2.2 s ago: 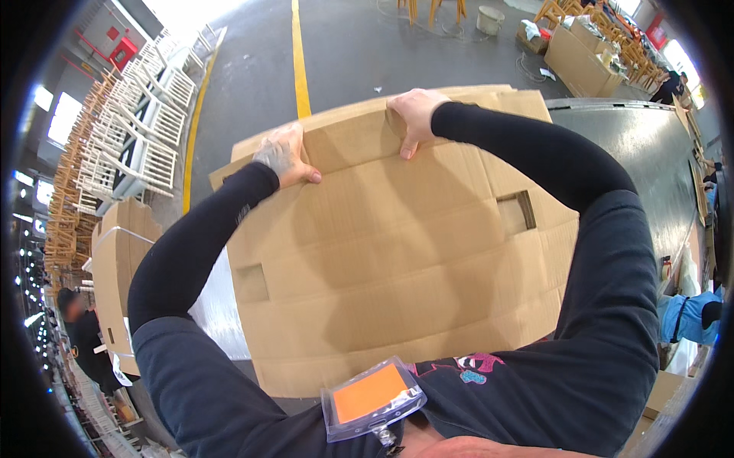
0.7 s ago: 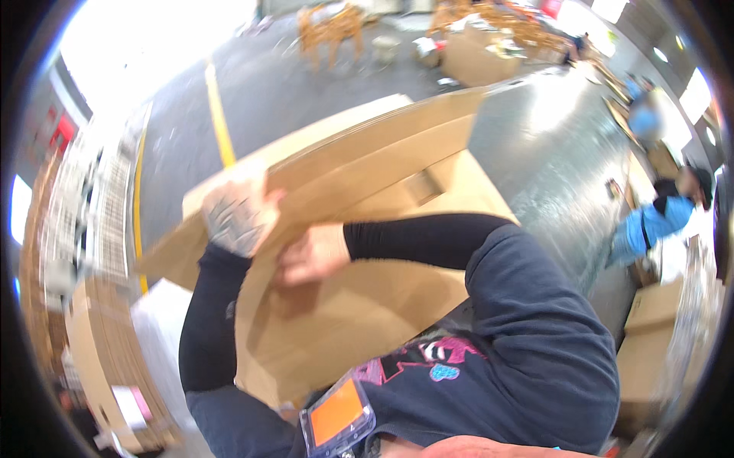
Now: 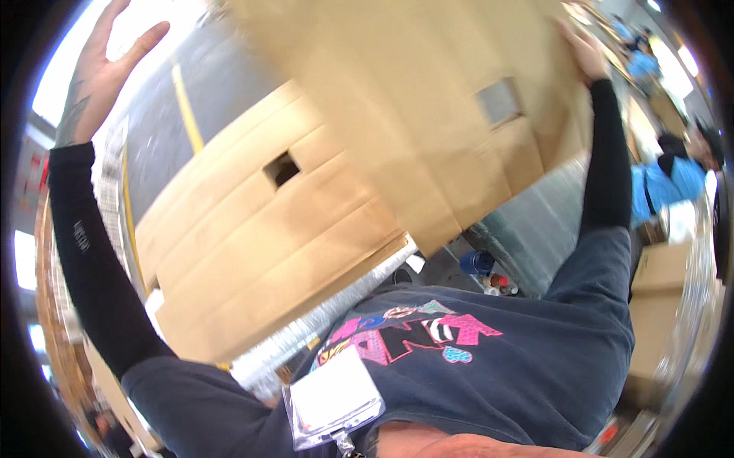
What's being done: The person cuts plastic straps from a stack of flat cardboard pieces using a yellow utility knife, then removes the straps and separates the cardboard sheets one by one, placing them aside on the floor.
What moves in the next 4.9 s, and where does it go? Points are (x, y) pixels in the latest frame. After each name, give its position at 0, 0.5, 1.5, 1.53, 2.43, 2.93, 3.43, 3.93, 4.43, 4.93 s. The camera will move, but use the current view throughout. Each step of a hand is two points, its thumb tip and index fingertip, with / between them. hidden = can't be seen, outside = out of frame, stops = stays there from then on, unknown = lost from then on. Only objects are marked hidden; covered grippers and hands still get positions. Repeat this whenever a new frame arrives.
bunch of flat die-cut cardboard sheets: (447, 92) (539, 108) (550, 90) stops
bunch of flat die-cut cardboard sheets: (264, 229) (264, 229) (220, 286) (219, 287) (244, 289) (255, 292) (243, 293) (243, 314) (213, 307) (218, 287)
left hand: (153, 39)/outside (250, 253)/(223, 222) (167, 367)/(184, 345) (167, 368)/(184, 346) (239, 376)/(220, 348) (236, 378)/(221, 352) (237, 372)/(235, 357) (272, 380)/(269, 372) (250, 380)/(247, 368) (279, 373)/(273, 371)
right hand: (556, 23)/(551, 30) (529, 91)/(543, 79) (428, 145)/(415, 160) (428, 146)/(415, 160) (438, 181)/(436, 184) (383, 255)/(359, 243) (381, 249)/(361, 249) (206, 300)/(187, 285) (215, 302)/(197, 287) (232, 198)/(236, 165)

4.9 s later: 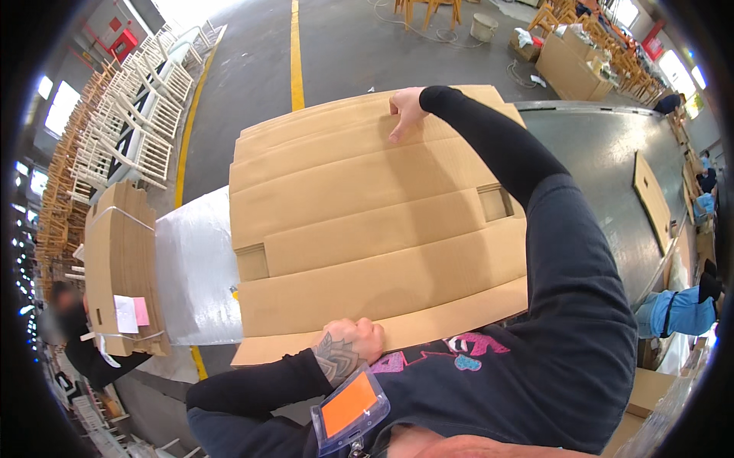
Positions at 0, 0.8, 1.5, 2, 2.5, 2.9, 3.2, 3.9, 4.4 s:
bunch of flat die-cut cardboard sheets: (378, 229) (406, 190) (404, 215) (387, 207) (450, 250) (538, 215) (613, 177) (655, 220) (655, 220)
bunch of flat die-cut cardboard sheets: hidden hidden hidden hidden hidden hidden (445, 205) (444, 198) (422, 205)
left hand: (366, 345)/(361, 339) (320, 154)/(314, 132) (342, 149)/(333, 115) (344, 148)/(336, 115) (345, 156)/(337, 138) (506, 60)/outside (413, 9)/outside (224, 247)/(245, 251) (227, 241)/(242, 237)
right hand: (394, 145)/(401, 117) (418, 138)/(405, 116) (392, 157)/(380, 131) (356, 256)/(332, 252) (364, 238)/(346, 231) (622, 117)/(623, 98) (684, 190)/(683, 191) (546, 221)/(542, 209) (537, 204)/(535, 206)

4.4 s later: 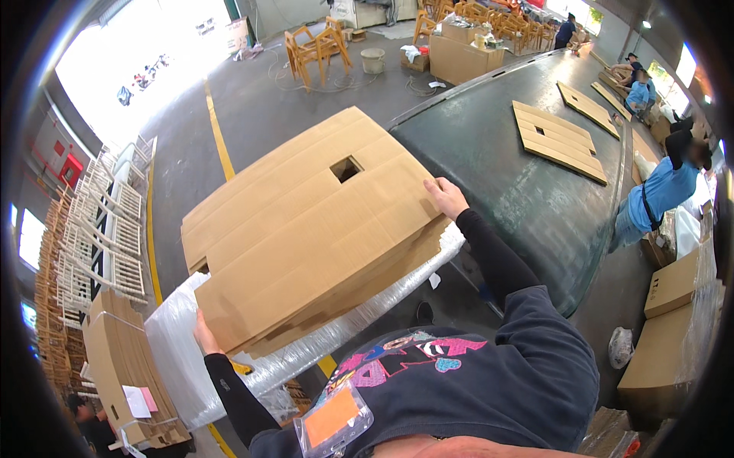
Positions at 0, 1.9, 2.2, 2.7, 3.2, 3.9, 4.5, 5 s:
bunch of flat die-cut cardboard sheets: (315, 223) (317, 246) (315, 238) (310, 234) (311, 271) (304, 261) (297, 257) (300, 244)
left hand: (195, 305)/(208, 303) (268, 338)/(257, 315) (272, 337)/(264, 312) (272, 332)/(271, 318) (321, 347)/(317, 330) (308, 350)/(310, 334) (335, 355)/(329, 340) (239, 214)/(231, 194)
right hand: (423, 181)/(431, 185) (395, 286)/(378, 248) (396, 255)/(382, 238) (397, 244)/(387, 242) (413, 296)/(396, 282) (285, 284)/(267, 263) (304, 203)/(297, 179) (308, 190)/(297, 172)

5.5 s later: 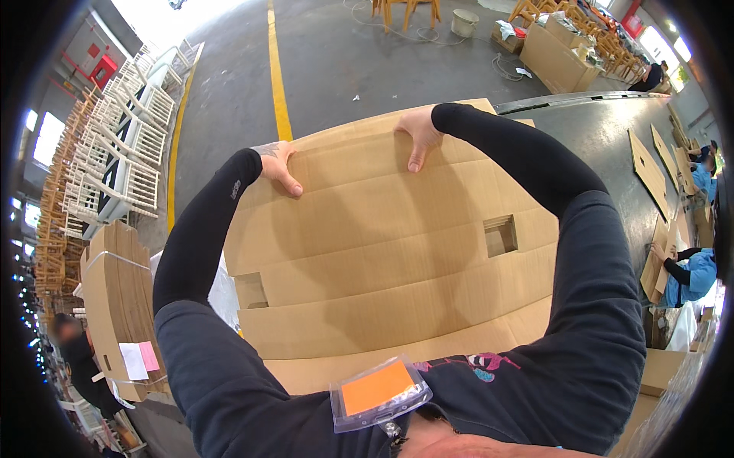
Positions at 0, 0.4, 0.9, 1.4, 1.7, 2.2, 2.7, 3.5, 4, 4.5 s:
bunch of flat die-cut cardboard sheets: (384, 250) (392, 260) (393, 273) (393, 287) (410, 319) (520, 285) (627, 200) (648, 206) stops
bunch of flat die-cut cardboard sheets: hidden hidden hidden hidden (385, 190) (385, 190) (385, 190) (379, 212) (381, 215) (394, 226)
left hand: (299, 197)/(302, 172) (310, 202)/(292, 176) (328, 198)/(318, 157) (327, 205)/(314, 168) (324, 276)/(327, 259) (350, 190)/(357, 120) unknown
right hand: (413, 177)/(399, 151) (418, 182)/(413, 150) (367, 224)/(347, 211) (342, 315)/(320, 308) (341, 308)/(323, 300) (547, 188)/(542, 133) (682, 193)/(673, 189) (547, 222)/(537, 213) (559, 211)/(542, 213) (564, 223)/(555, 217)

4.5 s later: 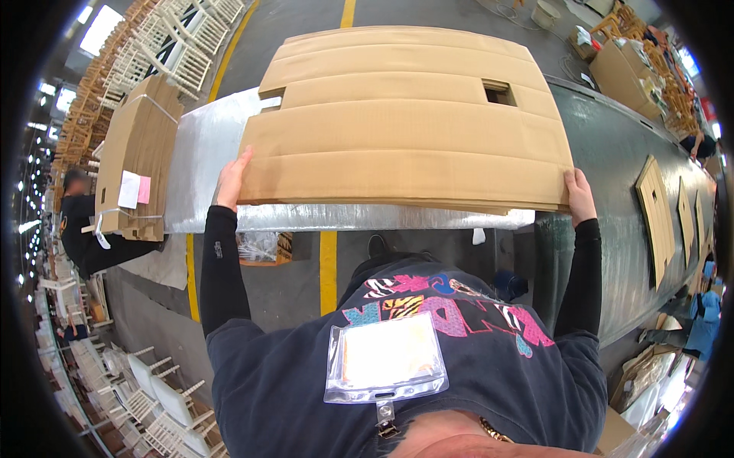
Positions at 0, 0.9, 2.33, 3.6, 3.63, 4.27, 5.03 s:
bunch of flat die-cut cardboard sheets: (407, 120) (405, 139) (403, 149) (400, 158) (400, 157) (393, 158) (399, 168)
left hand: (251, 151)/(243, 150) (325, 202)/(328, 168) (314, 209)/(332, 197) (358, 221)/(368, 207) (357, 224)/(367, 210) (376, 242)/(373, 234) (347, 85)/(350, 65)
right hand: (565, 167)/(560, 163) (532, 199)/(544, 186) (518, 208)/(503, 196) (368, 141)/(356, 124) (367, 140)/(355, 123) (441, 94)/(446, 72) (452, 97)/(447, 73)

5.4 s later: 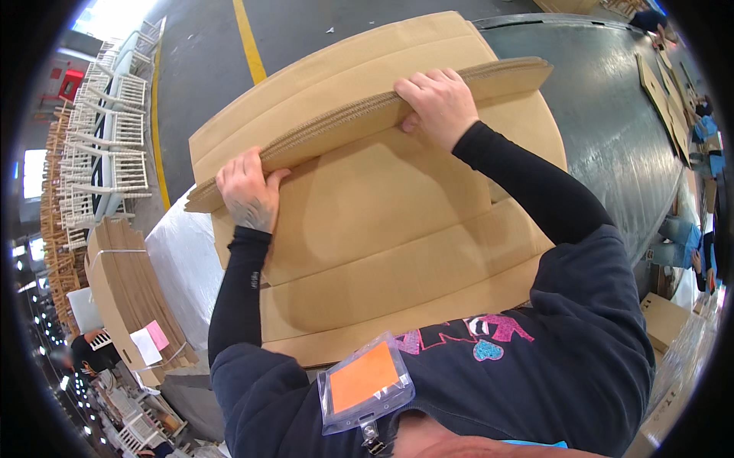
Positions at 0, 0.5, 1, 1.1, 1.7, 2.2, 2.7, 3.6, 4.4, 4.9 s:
bunch of flat die-cut cardboard sheets: (384, 218) (377, 228) (374, 230) (377, 236) (442, 303) hidden (660, 159) (667, 216) stops
stack of flat die-cut cardboard sheets: hidden hidden hidden hidden hidden (548, 326) (548, 326) (385, 229) (374, 181) (371, 182)
left hand: (293, 170)/(259, 149) (305, 141)/(298, 94) (310, 141)/(286, 104) (305, 151)/(278, 116) (311, 181)/(281, 172) unknown
right hand: (409, 123)/(404, 90) (348, 242)/(323, 244) (332, 258)/(307, 253) (334, 263)/(308, 261) (351, 280)/(318, 270) (693, 111)/(685, 87) (682, 165)/(677, 162) (522, 113)/(524, 106) (532, 114)/(533, 122) (527, 110)/(528, 116)

